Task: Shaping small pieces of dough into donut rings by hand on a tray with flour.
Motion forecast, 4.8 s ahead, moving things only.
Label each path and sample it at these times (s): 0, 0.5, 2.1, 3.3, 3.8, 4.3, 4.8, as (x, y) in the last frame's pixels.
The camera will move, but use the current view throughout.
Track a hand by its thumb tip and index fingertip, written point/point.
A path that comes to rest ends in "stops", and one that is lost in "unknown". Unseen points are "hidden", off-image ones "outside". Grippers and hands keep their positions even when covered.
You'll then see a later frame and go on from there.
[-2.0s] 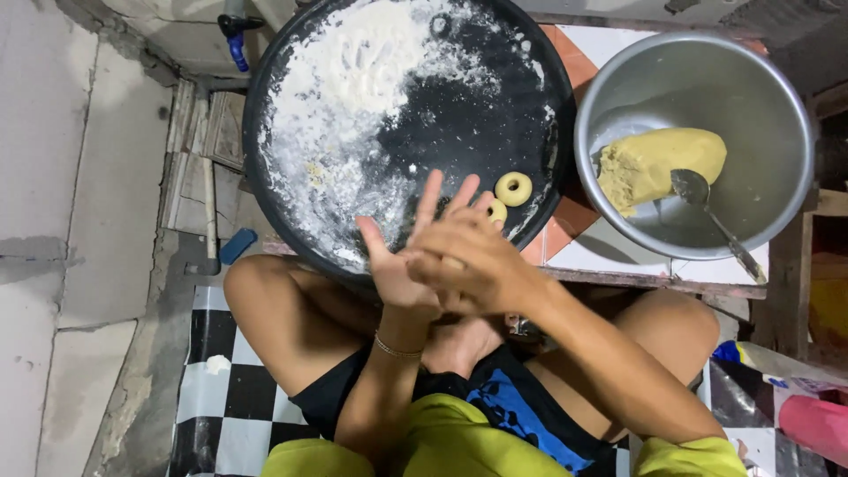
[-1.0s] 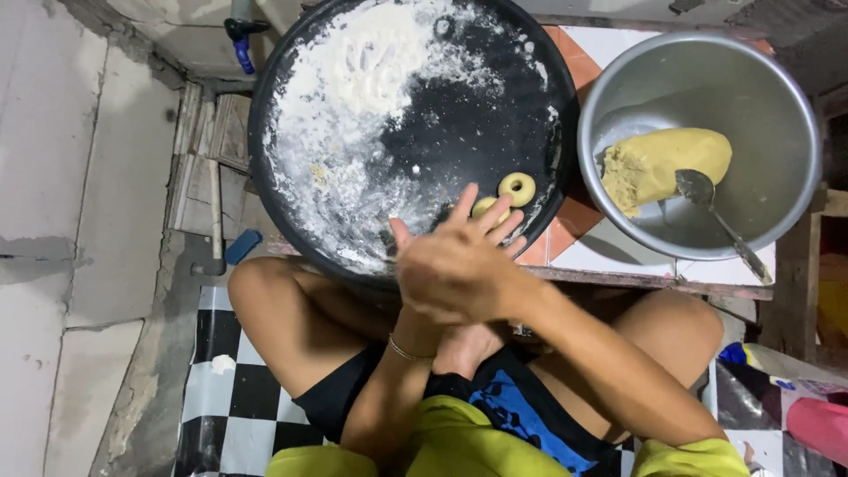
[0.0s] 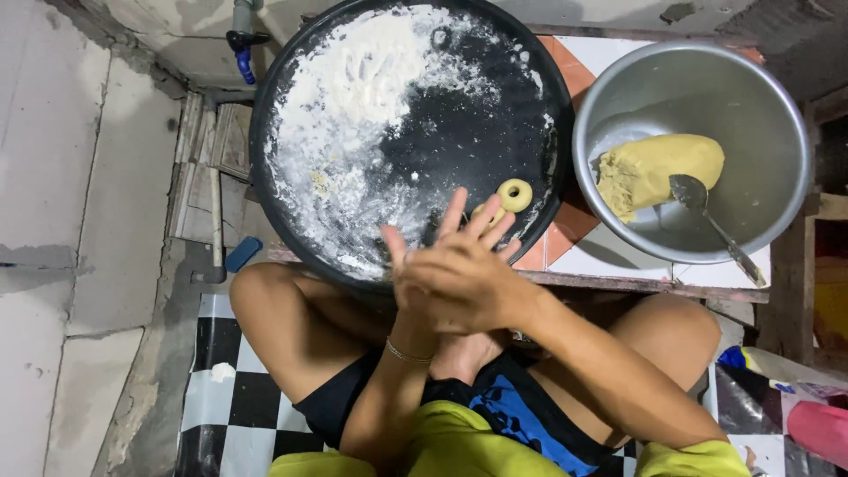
small yellow dough ball: hidden hidden (456, 289) hidden hidden hidden (452, 270)
left hand: (396, 232)/(457, 203) (380, 225)/(464, 191) (384, 252)/(449, 204) (354, 225)/(436, 178) (369, 227)/(447, 184) (373, 224)/(457, 185) (368, 222)/(448, 186)
right hand: (416, 302)/(401, 273) (416, 293)/(414, 287) (419, 294)/(411, 270) (430, 295)/(426, 286) (409, 296)/(394, 292) (410, 301)/(410, 287) (421, 295)/(403, 262)

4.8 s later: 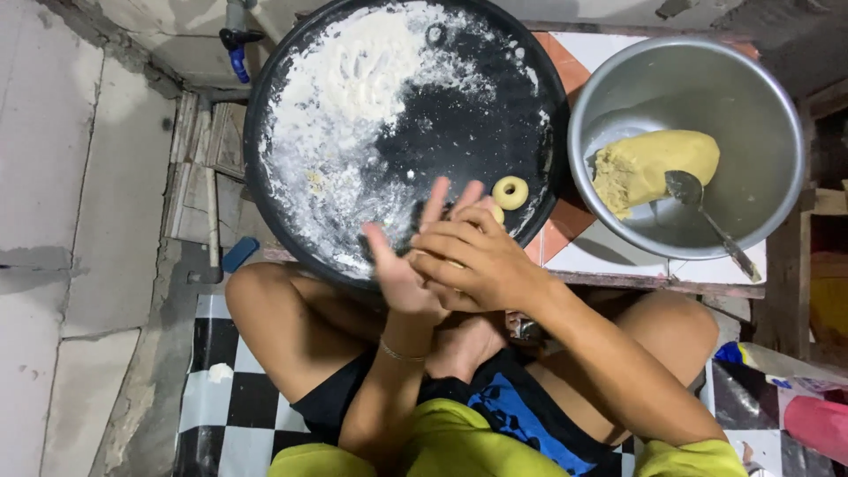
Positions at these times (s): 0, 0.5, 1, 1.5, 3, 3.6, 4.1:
small yellow dough ball: (453, 268) hidden hidden hidden (450, 284) (452, 278) (454, 273)
left hand: (369, 219)/(449, 183) (373, 219)/(460, 178) (380, 226)/(464, 186) (375, 218)/(467, 186) (382, 223)/(455, 184) (391, 233)/(463, 192) (366, 223)/(447, 182)
right hand: (422, 292)/(404, 259) (428, 286)/(408, 271) (416, 307)/(399, 279) (431, 298)/(413, 261) (422, 309)/(409, 279) (418, 299)/(406, 272) (427, 308)/(413, 277)

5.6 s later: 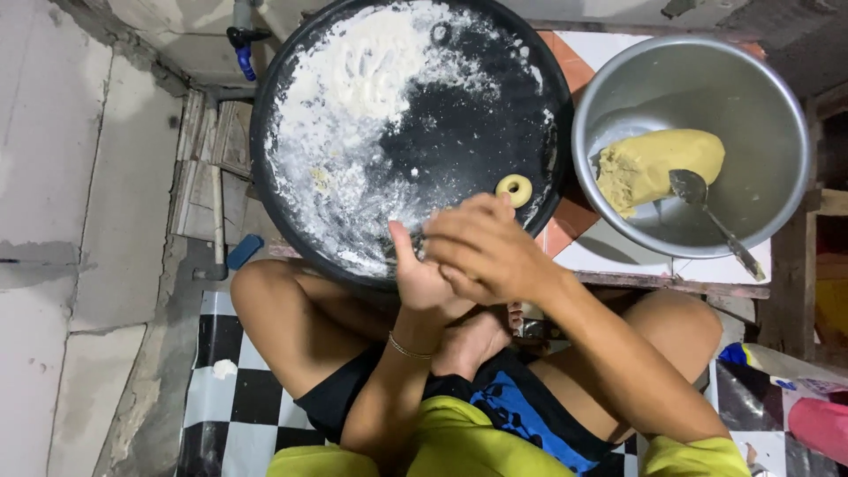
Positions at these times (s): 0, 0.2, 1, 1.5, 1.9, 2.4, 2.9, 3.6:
left hand: (390, 223)/(482, 207) (412, 244)/(453, 212) (376, 222)/(461, 184) (383, 225)/(466, 196) (375, 223)/(464, 188) (386, 234)/(470, 195) (368, 226)/(456, 188) (375, 223)/(469, 191)
right hand: (435, 274)/(420, 252) (433, 284)/(413, 265) (413, 311)/(396, 271) (430, 290)/(412, 266) (421, 312)/(397, 273) (412, 327)/(394, 301) (426, 303)/(405, 273) (418, 294)/(420, 286)

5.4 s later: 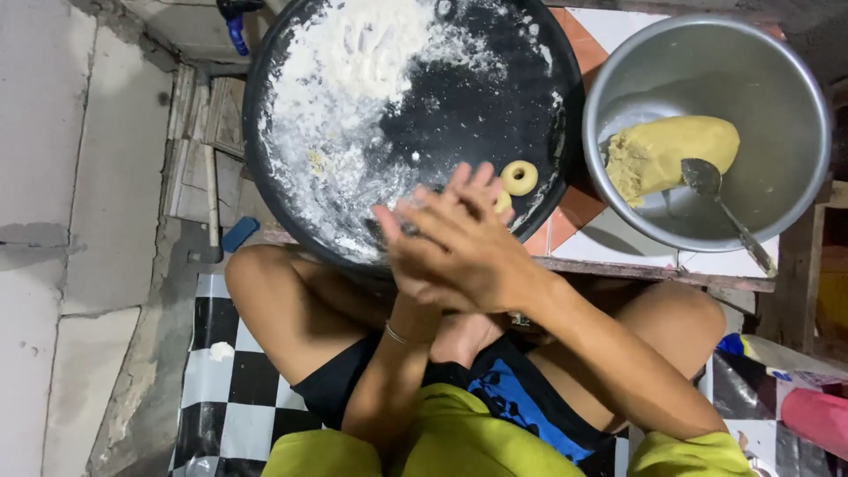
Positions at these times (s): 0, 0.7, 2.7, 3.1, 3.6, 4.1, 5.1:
small yellow dough ball: hidden hidden hidden hidden (408, 236) (389, 236) (413, 238)
left hand: (377, 212)/(463, 166) (401, 226)/(465, 177) (388, 210)/(472, 172) (395, 214)/(475, 186) (326, 208)/(403, 161) (301, 209)/(375, 156) (337, 205)/(412, 160)
right hand: (410, 304)/(388, 246) (430, 278)/(401, 213) (421, 307)/(393, 285) (428, 286)/(408, 262) (429, 135)/(427, 98) (372, 100)/(379, 72) (438, 272)/(417, 231)

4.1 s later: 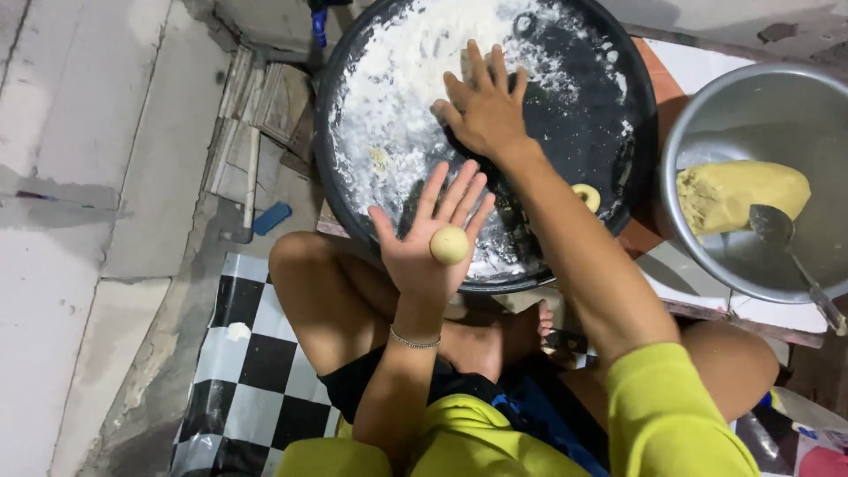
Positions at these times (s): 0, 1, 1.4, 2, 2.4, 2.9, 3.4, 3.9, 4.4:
small yellow dough ball: (449, 244) (475, 250) (482, 253) (464, 244) (472, 256) (454, 247) (461, 245) stops
left hand: (367, 206)/(447, 162) (402, 206)/(482, 171) (410, 209)/(494, 176) (391, 210)/(461, 172) (402, 213)/(481, 178) (391, 211)/(456, 175) (409, 199)/(476, 179) (404, 206)/(471, 178) (403, 211)/(464, 179)
right hand: (440, 103)/(450, 76) (499, 288)/(483, 244) (497, 283)/(484, 236) (478, 294)/(462, 250) (480, 280)/(471, 230) (475, 290)/(465, 243) (483, 293)/(470, 246) (486, 291)/(475, 257) (477, 303)/(459, 266)

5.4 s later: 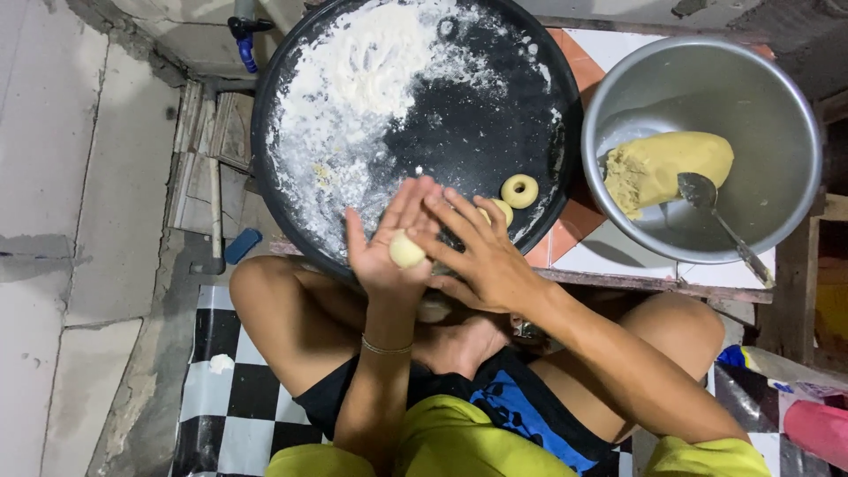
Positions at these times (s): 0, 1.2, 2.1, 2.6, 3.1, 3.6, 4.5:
right hand: (428, 282)/(411, 238) (420, 307)/(403, 269) (436, 257)/(419, 221) (386, 106)/(394, 75) (395, 113)/(395, 95) (430, 265)/(414, 224) (427, 279)/(411, 242)

